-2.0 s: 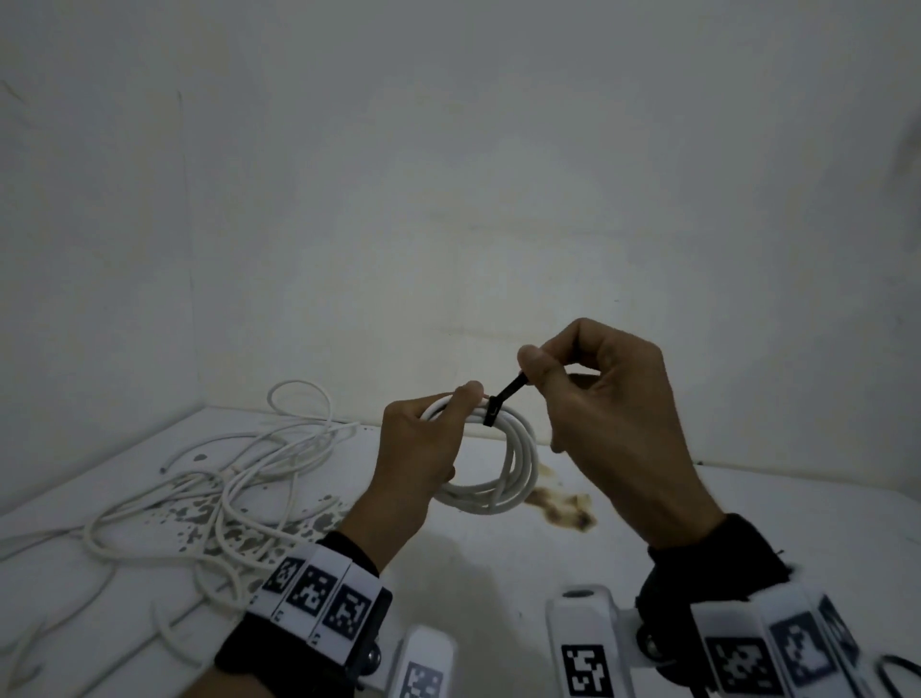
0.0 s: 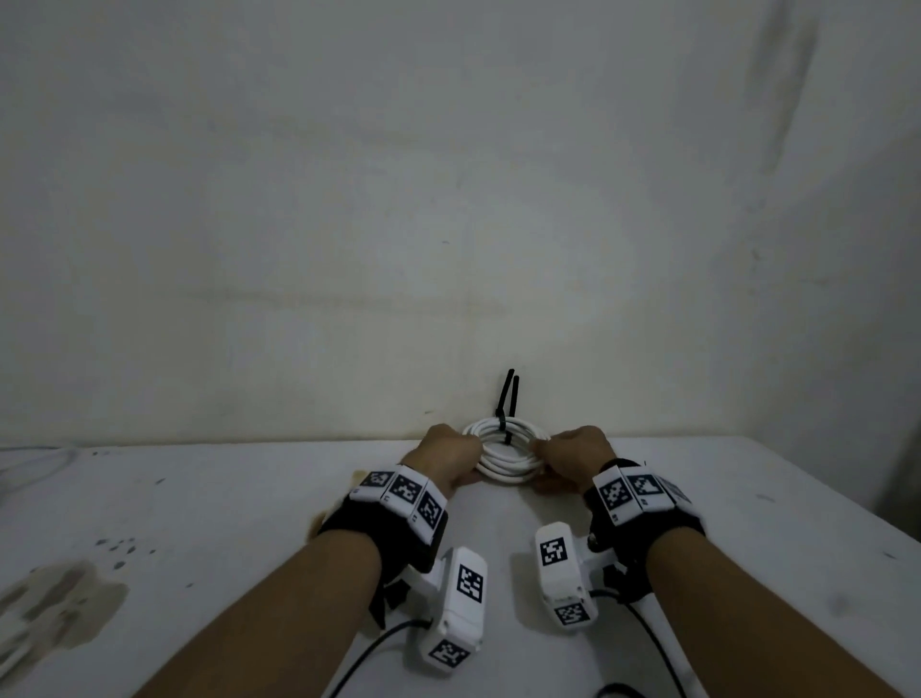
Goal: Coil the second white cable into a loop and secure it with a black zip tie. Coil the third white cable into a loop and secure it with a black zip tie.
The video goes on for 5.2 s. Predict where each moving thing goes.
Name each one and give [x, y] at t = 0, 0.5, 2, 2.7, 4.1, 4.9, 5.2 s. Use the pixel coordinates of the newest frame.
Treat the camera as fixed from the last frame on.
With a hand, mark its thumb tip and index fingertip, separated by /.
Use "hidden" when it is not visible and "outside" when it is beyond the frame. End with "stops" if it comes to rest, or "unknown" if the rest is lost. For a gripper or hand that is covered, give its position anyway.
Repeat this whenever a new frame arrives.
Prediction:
coiled white cable: [505, 448] [471, 445] hidden [455, 490] stops
black zip tie: [504, 403] [496, 398] hidden hidden [456, 417] stops
long white cable: outside outside outside [273, 306] [253, 327] [234, 236] [271, 245]
left hand: [478, 451]/[478, 453] [382, 481]/[376, 495] outside outside/[41, 384] outside outside [63, 424]/[87, 436]
right hand: [530, 450]/[538, 459] [466, 468]/[484, 479] unknown

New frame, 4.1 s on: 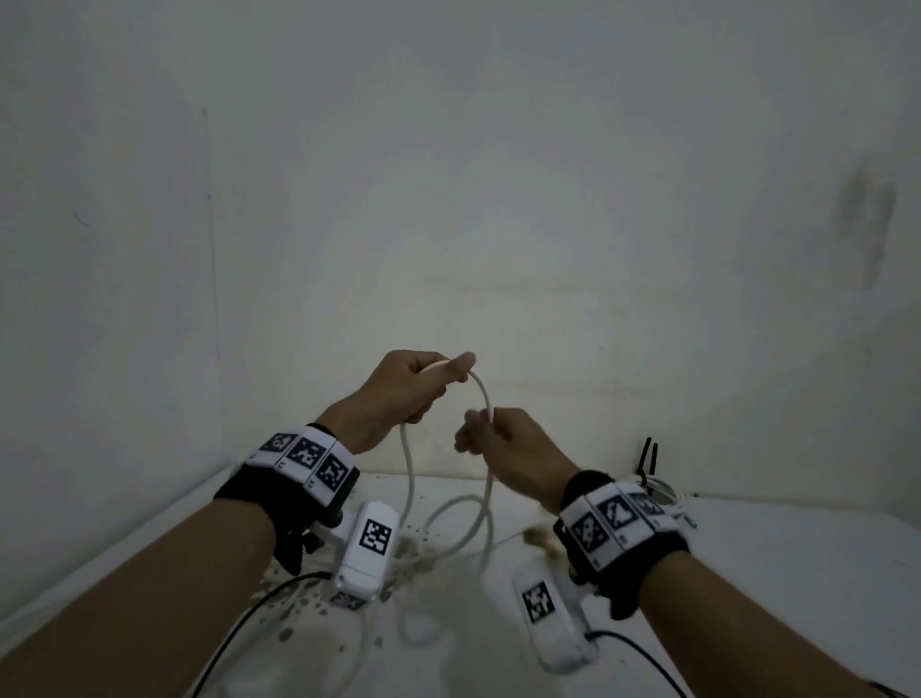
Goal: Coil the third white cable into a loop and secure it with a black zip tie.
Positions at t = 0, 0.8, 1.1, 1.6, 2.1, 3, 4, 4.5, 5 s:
long white cable: [484, 403] [472, 349] [491, 354] [517, 475] [435, 483] [453, 440] [489, 446] [474, 451] [511, 493]
left hand: [464, 362]/[456, 388] [424, 404]/[415, 431] [440, 453]/[443, 460] [431, 426]/[453, 433] [321, 418]/[352, 408] [308, 438]/[320, 424] [473, 438]/[458, 470] [449, 404]/[426, 449] [519, 441]/[482, 475]
right hand: [470, 401]/[467, 416] [507, 426]/[507, 463] [558, 397]/[540, 428] [586, 444]/[586, 475] [506, 520]/[521, 543] [575, 448]/[578, 472] [519, 413]/[530, 441] [489, 451]/[481, 452] [531, 446]/[541, 433]

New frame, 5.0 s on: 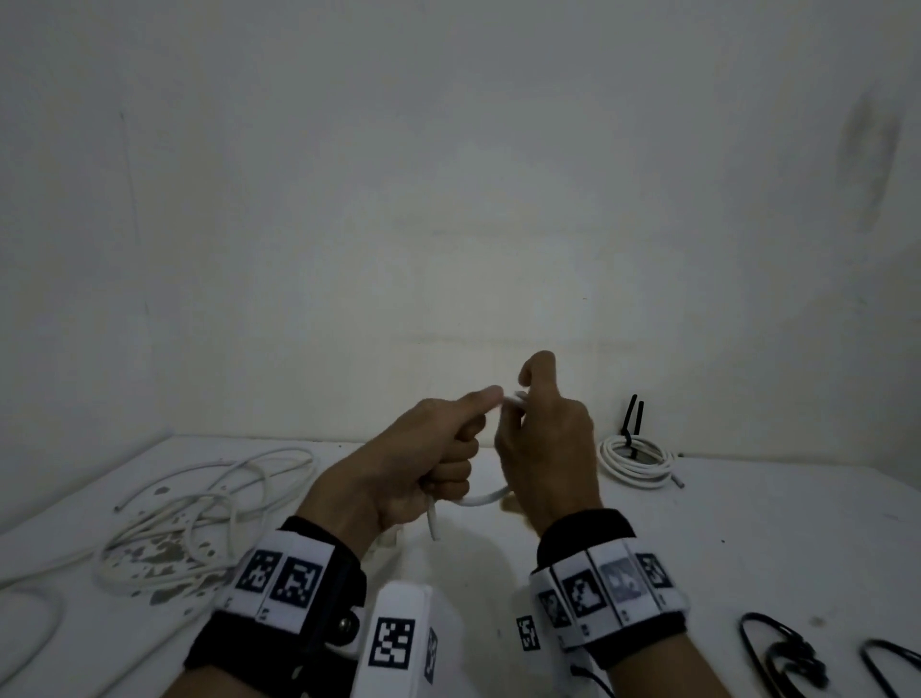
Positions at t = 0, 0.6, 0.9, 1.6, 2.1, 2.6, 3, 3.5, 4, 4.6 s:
long white cable: [486, 453] [460, 425] [452, 449] [410, 449] [435, 427] [409, 426] [343, 424] [382, 409] [397, 413] [332, 405]
left hand: [496, 387]/[450, 427] [436, 373]/[388, 407] [448, 391]/[395, 426] [410, 386]/[361, 429] [402, 372]/[362, 414] [369, 360]/[326, 401] [299, 370]/[269, 407] [342, 357]/[312, 392] [356, 350]/[319, 386] [285, 350]/[267, 387]
right hand: [510, 395]/[522, 380] [486, 384]/[483, 401] [491, 380]/[520, 390] [525, 384]/[570, 404] [447, 404]/[435, 389] [525, 381]/[512, 393] [605, 386]/[609, 390] [415, 429]/[411, 402] [454, 437]/[471, 435] [622, 447]/[634, 464]

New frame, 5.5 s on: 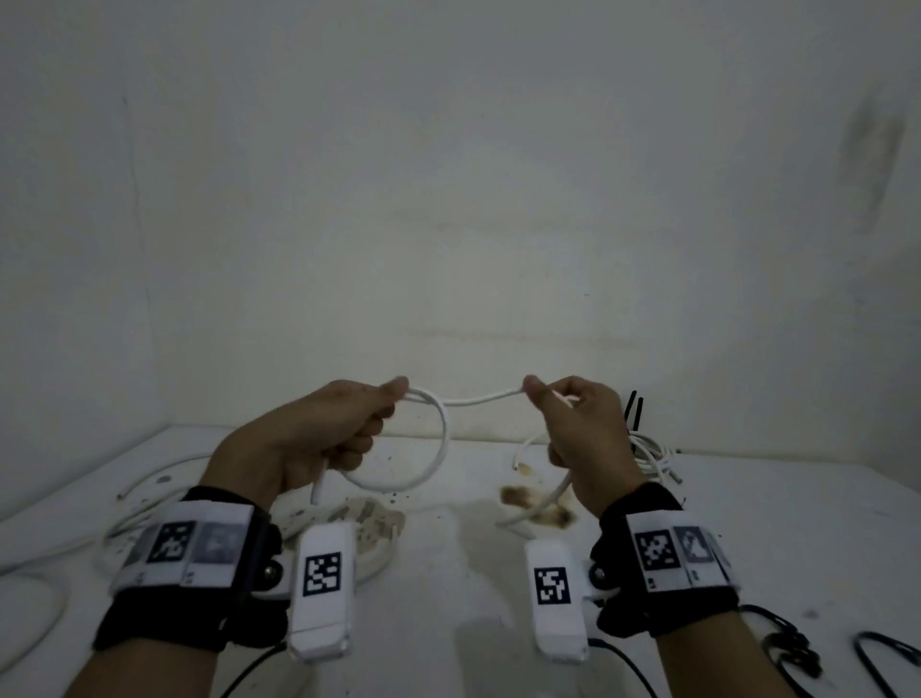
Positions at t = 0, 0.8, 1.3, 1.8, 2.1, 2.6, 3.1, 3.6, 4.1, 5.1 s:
long white cable: [410, 432] [370, 419] [401, 414] [352, 391] [346, 393] [415, 399] [458, 450] [461, 458] [466, 463] [473, 433]
left hand: [406, 373]/[377, 405] [343, 359]/[324, 395] [380, 368]/[399, 387] [297, 355]/[332, 362] [292, 362]/[330, 362] [390, 359]/[420, 370] [450, 387]/[439, 421] [446, 380]/[470, 411] [459, 370]/[465, 432] [452, 368]/[446, 416]
right hand: [527, 373]/[543, 404] [540, 375]/[536, 392] [566, 375]/[552, 372] [493, 425]/[497, 434] [434, 455]/[424, 444] [381, 469]/[379, 465] [442, 400]/[488, 405] [462, 392]/[480, 432] [498, 360]/[533, 406] [484, 383]/[500, 415]

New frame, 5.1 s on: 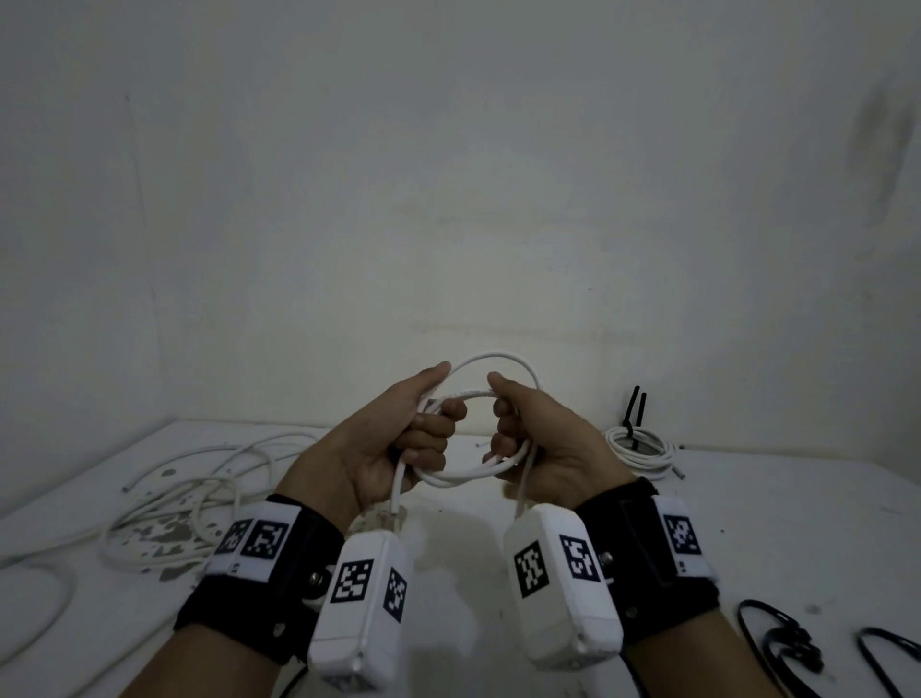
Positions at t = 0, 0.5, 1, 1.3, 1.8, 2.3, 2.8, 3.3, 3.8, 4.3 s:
long white cable: [473, 427] [462, 422] [461, 424] [465, 422] [459, 424] [436, 406] [457, 420] [455, 418] [410, 434] [364, 416]
left hand: [452, 362]/[446, 410] [440, 362]/[420, 397] [440, 370]/[422, 397] [438, 376]/[434, 399] [432, 374]/[412, 398] [403, 348]/[375, 373] [424, 362]/[415, 393] [417, 364]/[410, 399] [383, 386]/[375, 420] [329, 367]/[330, 396]
right hand: [485, 377]/[500, 409] [483, 360]/[489, 401] [475, 372]/[481, 417] [487, 373]/[494, 397] [479, 383]/[469, 414] [537, 387]/[532, 381] [477, 383]/[454, 412] [468, 441]/[475, 421] [564, 391]/[588, 375] [579, 327]/[592, 316]

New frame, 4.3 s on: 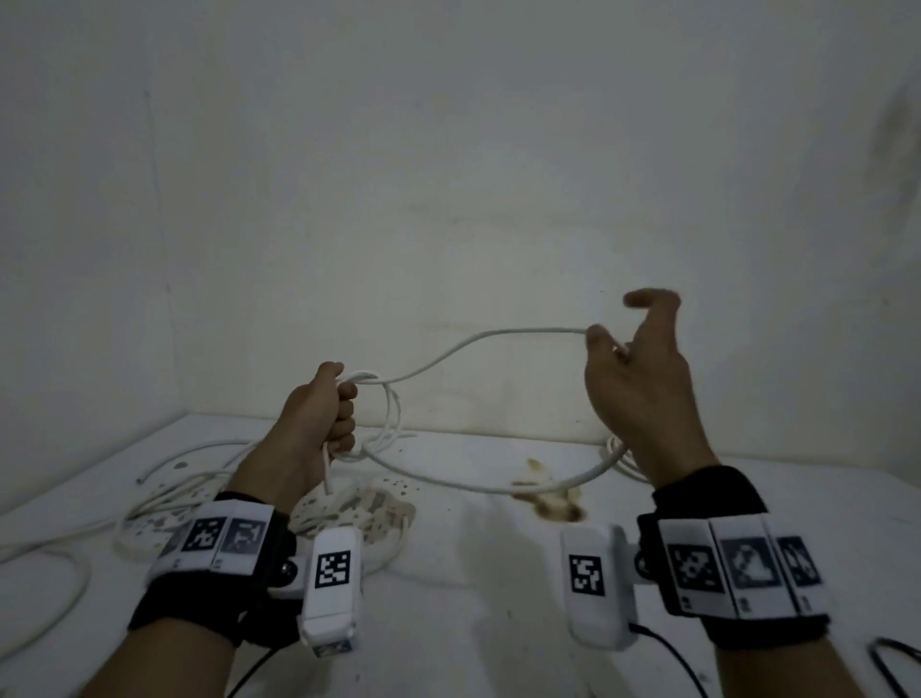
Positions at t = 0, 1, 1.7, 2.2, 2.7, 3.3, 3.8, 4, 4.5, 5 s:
long white cable: [377, 413] [332, 379] [397, 434] [458, 458] [461, 455] [459, 453] [429, 445] [438, 448] [423, 466] [448, 435]
left hand: [342, 364]/[343, 393] [290, 342]/[284, 358] [373, 392]/[361, 402] [460, 394]/[469, 413] [482, 385]/[459, 417] [469, 389]/[435, 411] [434, 352]/[418, 413] [434, 351]/[430, 418] [415, 375]/[423, 450] [413, 352]/[411, 411]
right hand: [594, 328]/[607, 318] [575, 453]/[526, 458] [436, 385]/[440, 426] [474, 380]/[477, 384] [501, 392]/[485, 379] [524, 379]/[551, 397] [569, 445]/[582, 485] [577, 381]/[565, 436] [586, 322]/[577, 338] [529, 341]/[520, 370]

